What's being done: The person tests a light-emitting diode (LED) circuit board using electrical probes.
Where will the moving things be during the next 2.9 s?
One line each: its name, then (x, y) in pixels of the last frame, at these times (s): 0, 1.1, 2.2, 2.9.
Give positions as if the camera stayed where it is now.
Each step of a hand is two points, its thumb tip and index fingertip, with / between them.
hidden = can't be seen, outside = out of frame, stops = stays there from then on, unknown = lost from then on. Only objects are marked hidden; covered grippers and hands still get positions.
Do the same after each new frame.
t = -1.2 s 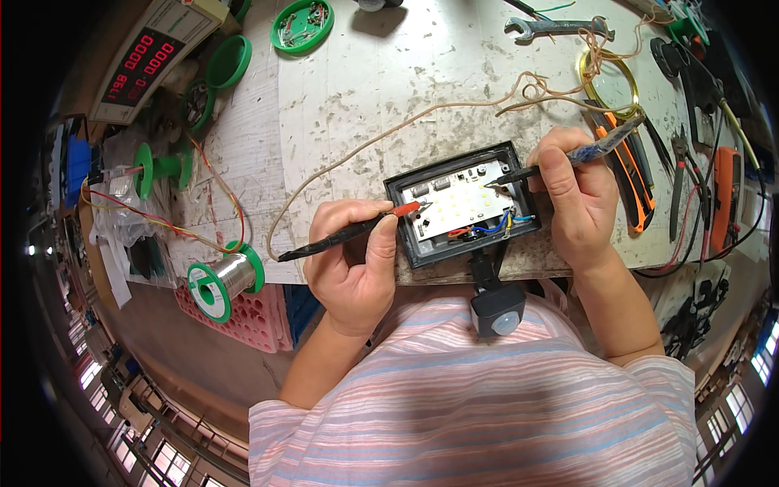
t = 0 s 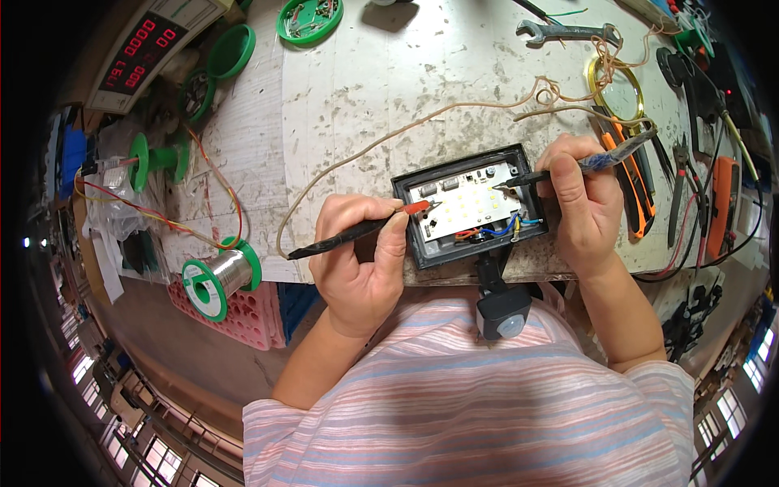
red-tipped test probe: (362, 229) (383, 250) (403, 279) (393, 266)
black test probe with blue tape: (577, 164) (581, 181) (589, 190) (588, 191)
left hand: (404, 216)/(385, 205) (425, 227)/(406, 215) (433, 258)/(415, 230) (425, 243)/(411, 217)
right hand: (555, 158)/(544, 164) (576, 176)/(564, 177) (583, 181)/(578, 186) (579, 184)/(572, 191)

